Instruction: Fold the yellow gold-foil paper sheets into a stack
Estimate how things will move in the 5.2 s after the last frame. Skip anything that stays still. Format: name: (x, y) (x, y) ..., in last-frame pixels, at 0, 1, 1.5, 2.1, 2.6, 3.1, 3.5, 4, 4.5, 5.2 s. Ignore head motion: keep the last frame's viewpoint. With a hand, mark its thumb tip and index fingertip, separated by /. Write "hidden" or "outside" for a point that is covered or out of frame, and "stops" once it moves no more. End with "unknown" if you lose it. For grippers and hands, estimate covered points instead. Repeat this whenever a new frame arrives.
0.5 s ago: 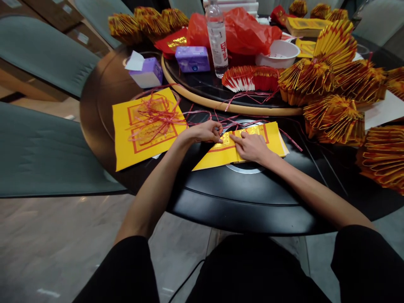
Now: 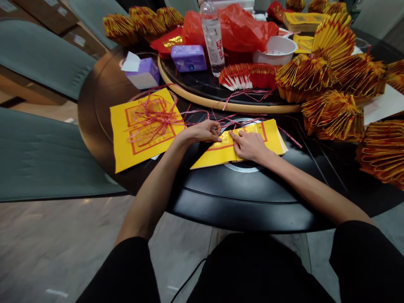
left hand: (227, 145)/(218, 135) (223, 137)/(226, 128) (236, 142)/(232, 130) (240, 149)/(234, 132) (241, 149)/(236, 133) (249, 140)/(240, 122) (284, 162)/(274, 141) (280, 162)/(274, 142) (267, 142)/(260, 129) (252, 143)/(255, 130)
right hand: (235, 143)/(229, 131) (235, 143)/(230, 132) (235, 144)/(232, 133) (245, 136)/(236, 121) (243, 135)/(236, 122) (282, 124)/(278, 107) (275, 128)/(271, 116) (269, 128)/(267, 119) (270, 129)/(268, 120) (269, 137)/(258, 128)

